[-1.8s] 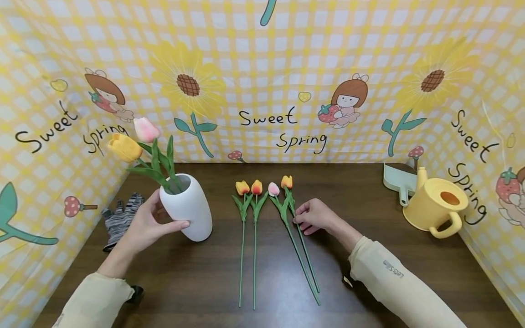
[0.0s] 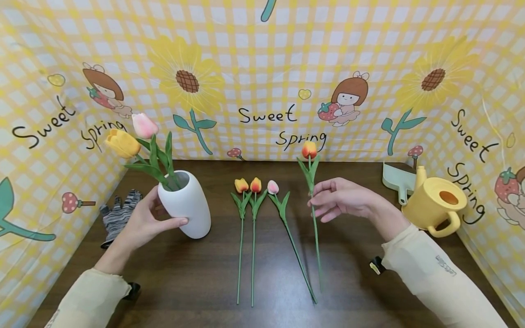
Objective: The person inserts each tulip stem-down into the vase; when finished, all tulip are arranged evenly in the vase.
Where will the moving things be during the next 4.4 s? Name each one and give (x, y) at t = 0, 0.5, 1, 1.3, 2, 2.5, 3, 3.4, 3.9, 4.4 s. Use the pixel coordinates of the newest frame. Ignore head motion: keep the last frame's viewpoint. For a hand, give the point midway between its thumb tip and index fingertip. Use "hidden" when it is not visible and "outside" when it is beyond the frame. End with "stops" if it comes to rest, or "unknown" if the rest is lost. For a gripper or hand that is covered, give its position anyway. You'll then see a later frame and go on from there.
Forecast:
orange-yellow tulip: (313, 207) (315, 197) (318, 192) (314, 188) (299, 151) (272, 142) (250, 140) (234, 140) (211, 139) (195, 143)
right hand: (303, 200) (309, 188) (310, 189) (306, 184) (286, 152) (256, 145) (240, 141) (226, 139) (203, 137) (189, 141)

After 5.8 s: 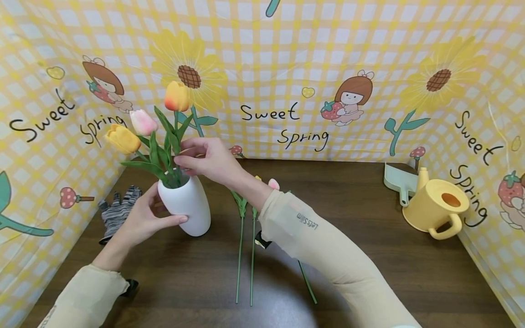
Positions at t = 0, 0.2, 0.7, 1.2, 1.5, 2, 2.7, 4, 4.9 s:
orange-yellow tulip: (176, 159) (175, 158) (175, 163) (175, 168) stops
right hand: (169, 156) (168, 157) (169, 158) (171, 154) (173, 152) (186, 147) (232, 170) (279, 230) (280, 231)

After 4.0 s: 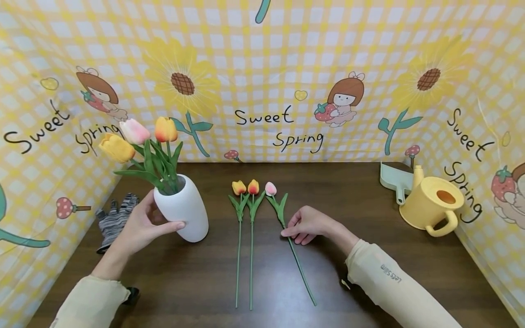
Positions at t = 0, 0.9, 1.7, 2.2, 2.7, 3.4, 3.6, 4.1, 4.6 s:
pink tulip: (289, 237) (291, 236) (302, 221) (307, 213) (313, 199) (311, 181) (310, 178) (305, 162) (291, 135)
right hand: (276, 232) (278, 234) (290, 218) (299, 207) (305, 196) (306, 178) (304, 176) (295, 161) (280, 135)

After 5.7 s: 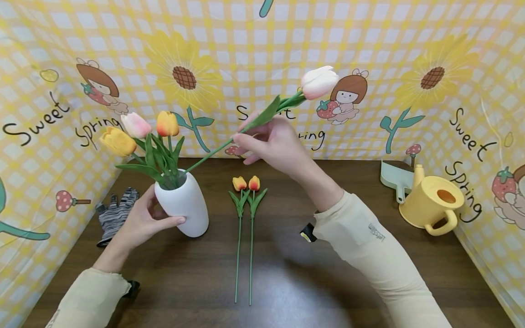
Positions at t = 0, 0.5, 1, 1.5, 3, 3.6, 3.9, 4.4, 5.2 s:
pink tulip: (239, 136) (227, 139) (223, 138) (231, 139) (202, 142) (197, 140) (189, 150) (187, 150) (179, 158)
right hand: (228, 137) (219, 139) (215, 139) (222, 141) (193, 143) (189, 138) (183, 147) (181, 145) (173, 154)

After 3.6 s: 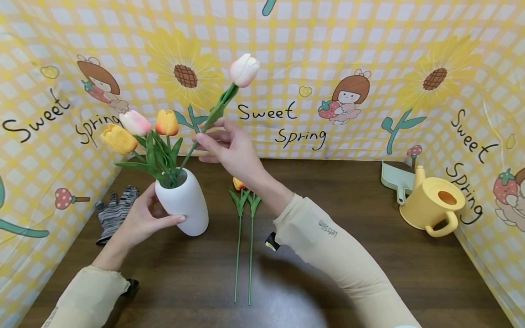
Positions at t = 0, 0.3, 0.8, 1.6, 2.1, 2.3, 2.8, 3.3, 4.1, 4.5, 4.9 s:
pink tulip: (199, 138) (190, 149) (188, 149) (180, 156) (178, 159) (179, 160) (179, 163) (177, 167) stops
right hand: (190, 137) (184, 145) (183, 144) (174, 152) (173, 156) (174, 157) (172, 159) (173, 163) (178, 164) (186, 164) (227, 189)

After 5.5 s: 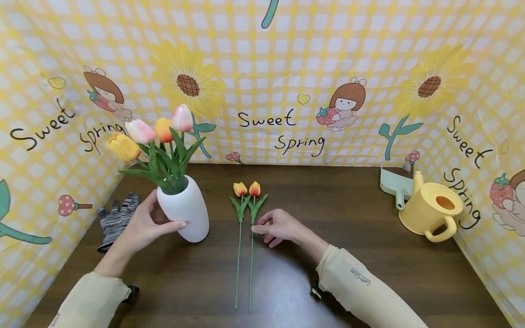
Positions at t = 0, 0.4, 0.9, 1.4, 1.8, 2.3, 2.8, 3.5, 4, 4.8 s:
orange-yellow tulip: (252, 239) (252, 239) (253, 239) (253, 239) (254, 240) (262, 238) (272, 233) (280, 224) (285, 220) (281, 201)
right hand: (247, 226) (243, 233) (244, 234) (244, 234) (245, 233) (249, 229) (257, 222) (268, 216) (275, 214) (275, 196)

